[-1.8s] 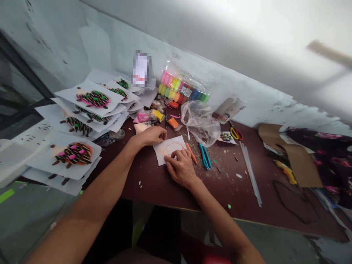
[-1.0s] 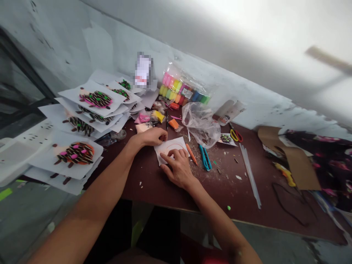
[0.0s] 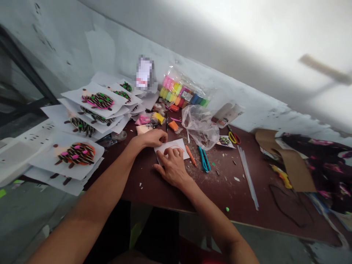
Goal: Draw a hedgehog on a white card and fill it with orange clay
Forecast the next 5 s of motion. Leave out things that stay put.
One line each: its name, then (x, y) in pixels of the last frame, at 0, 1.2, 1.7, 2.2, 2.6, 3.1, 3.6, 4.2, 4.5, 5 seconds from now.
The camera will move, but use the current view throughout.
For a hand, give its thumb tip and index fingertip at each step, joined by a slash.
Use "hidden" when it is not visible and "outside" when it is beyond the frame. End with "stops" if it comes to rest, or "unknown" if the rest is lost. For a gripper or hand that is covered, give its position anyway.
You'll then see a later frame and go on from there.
right hand: (153, 165)/(157, 152) (155, 167)/(157, 160) (154, 169)/(156, 160) (152, 170)/(155, 159) (151, 170)/(155, 159) (150, 170)/(155, 160) (162, 160)/(162, 160) (177, 153)/(174, 158) (174, 153)/(171, 156) (170, 155)/(167, 151)

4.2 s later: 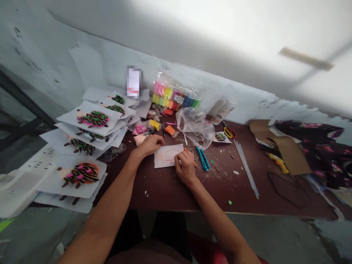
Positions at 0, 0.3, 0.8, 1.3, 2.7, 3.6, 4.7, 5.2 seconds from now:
orange clay packet: (171, 131) (171, 131) (171, 131) (171, 131) (171, 131) (171, 131) (166, 136) (165, 136)
left hand: (157, 145)/(163, 146) (157, 144)/(163, 144) (153, 152)/(163, 146) (161, 159)/(164, 145) (151, 148)/(157, 144) (154, 135)/(160, 132) (167, 133)/(165, 130) (165, 131)/(163, 131)
right hand: (176, 157)/(173, 161) (173, 157)/(171, 160) (170, 160)/(167, 156) (169, 160)/(165, 156) (184, 146)/(181, 146) (177, 145)/(174, 144) (173, 135)/(171, 139) (172, 141)/(171, 142)

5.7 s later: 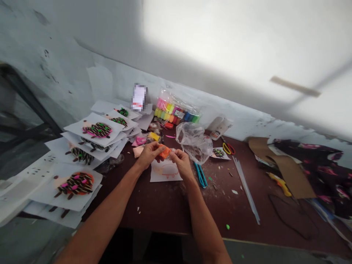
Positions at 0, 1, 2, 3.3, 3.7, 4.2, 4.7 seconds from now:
orange marker: hidden hidden hidden hidden (183, 158) (179, 165) (174, 167)
left hand: (168, 148)/(162, 148) (169, 152)/(166, 150) (169, 149)/(167, 155) (160, 149)/(167, 148) (162, 160)/(164, 161) stops
right hand: (170, 152)/(173, 159) (169, 154)/(169, 158) (170, 152)/(171, 156) (183, 163)/(184, 165) (180, 156)/(180, 158) (173, 159)/(170, 165) (167, 165)/(165, 168)

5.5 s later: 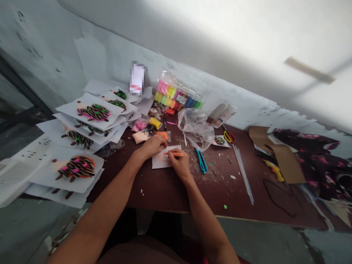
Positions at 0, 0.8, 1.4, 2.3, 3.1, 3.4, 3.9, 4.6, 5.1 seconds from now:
right hand: (169, 152)/(166, 155) (170, 152)/(168, 155) (170, 153)/(168, 157) (170, 154)/(169, 159) (170, 156)/(170, 161) (170, 156)/(169, 161) (170, 157)/(169, 162) (171, 156)/(171, 161) (172, 154)/(171, 160)

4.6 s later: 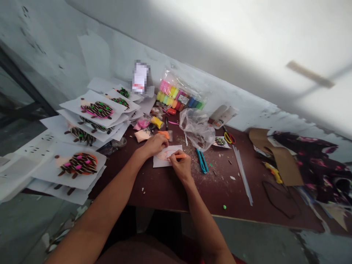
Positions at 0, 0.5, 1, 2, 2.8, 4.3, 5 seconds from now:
right hand: (172, 155)/(173, 161) (173, 153)/(172, 159) (173, 155)/(173, 160) (172, 152)/(170, 154) (172, 152)/(171, 156) (174, 152)/(172, 156) (174, 151)/(171, 154)

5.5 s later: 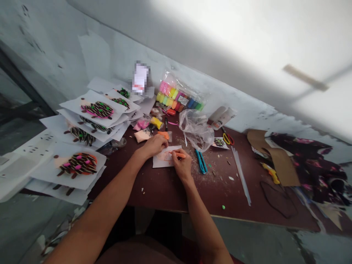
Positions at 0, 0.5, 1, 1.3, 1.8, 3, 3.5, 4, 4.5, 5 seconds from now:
right hand: (174, 152)/(171, 155) (175, 151)/(173, 154) (175, 151)/(173, 155) (176, 151)/(173, 154) (176, 151)/(174, 154) (177, 151)/(175, 155) (179, 151)/(177, 155) stops

